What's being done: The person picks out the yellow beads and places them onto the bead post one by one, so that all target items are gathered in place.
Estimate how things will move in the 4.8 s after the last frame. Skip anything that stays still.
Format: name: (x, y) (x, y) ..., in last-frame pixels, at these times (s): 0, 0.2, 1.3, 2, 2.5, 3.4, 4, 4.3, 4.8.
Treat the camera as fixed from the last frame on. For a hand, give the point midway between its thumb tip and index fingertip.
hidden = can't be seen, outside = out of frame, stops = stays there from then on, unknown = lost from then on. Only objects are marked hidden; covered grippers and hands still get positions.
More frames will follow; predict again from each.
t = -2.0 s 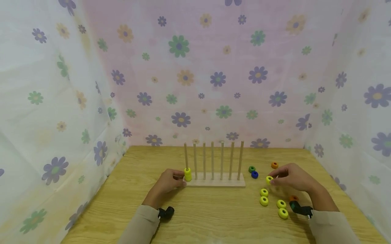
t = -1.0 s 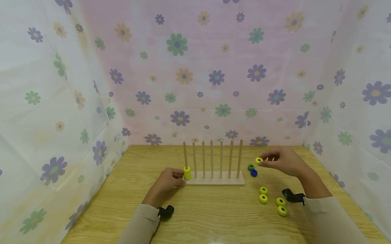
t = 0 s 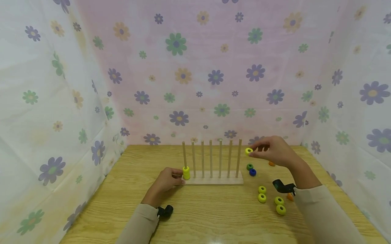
yellow bead: (249, 151) (247, 149) (235, 144) (226, 142) (215, 139) (198, 138) (190, 139) (188, 139) (184, 140)
right hand: (254, 154) (252, 152) (239, 147) (229, 144) (219, 141) (201, 139) (193, 140) (191, 140) (187, 141)

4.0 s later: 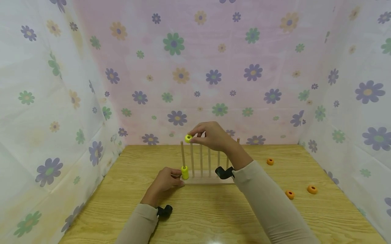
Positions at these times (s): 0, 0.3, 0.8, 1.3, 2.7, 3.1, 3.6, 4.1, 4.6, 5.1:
yellow bead: (189, 138) (186, 139) (182, 139) (181, 139) (182, 141) (181, 141) (181, 141) (184, 166) stops
right hand: (192, 139) (190, 139) (186, 140) (184, 140) (184, 141) (184, 142) (185, 142) (185, 142) (189, 141) (197, 143)

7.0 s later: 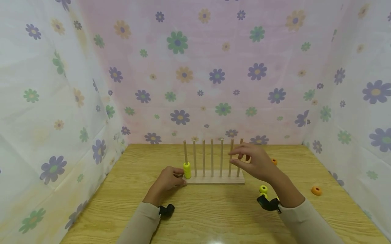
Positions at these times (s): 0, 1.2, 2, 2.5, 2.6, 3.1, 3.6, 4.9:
yellow bead: hidden (280, 200) (280, 200) (280, 200) (280, 200) (279, 198) (276, 194) (271, 187)
right hand: (233, 159) (251, 169) (266, 179) (280, 193) (282, 195) (281, 195) (278, 194) (275, 189)

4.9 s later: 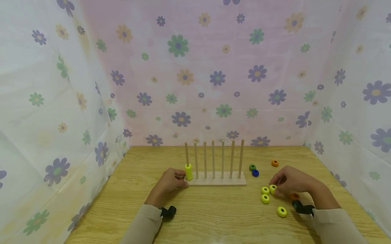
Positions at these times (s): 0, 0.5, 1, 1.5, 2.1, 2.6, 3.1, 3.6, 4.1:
yellow bead: (272, 188) (267, 178) (260, 170) (253, 163) (248, 158) (243, 154) (241, 150) (235, 144) (230, 141)
right hand: (276, 190) (270, 179) (263, 170) (257, 164) (252, 160) (246, 155) (244, 153) (239, 146) (233, 144)

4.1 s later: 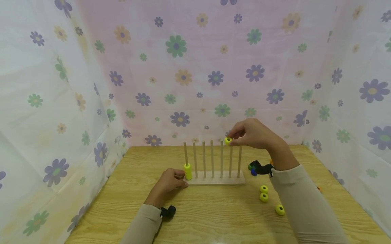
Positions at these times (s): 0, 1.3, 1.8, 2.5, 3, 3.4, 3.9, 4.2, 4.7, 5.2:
yellow bead: (229, 140) (206, 139) (199, 139) (191, 140) (187, 140) (186, 141) (185, 141) (185, 141) (184, 142) (187, 163)
right hand: (232, 143) (209, 141) (203, 141) (194, 141) (191, 142) stops

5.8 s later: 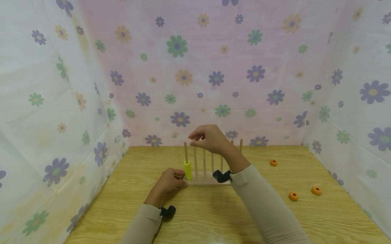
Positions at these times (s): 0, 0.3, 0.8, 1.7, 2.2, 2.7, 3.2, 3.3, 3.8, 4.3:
right hand: (193, 142) (196, 143) (204, 144) (220, 148) (228, 150) (238, 154) (246, 160) (248, 161) (257, 169) (267, 182)

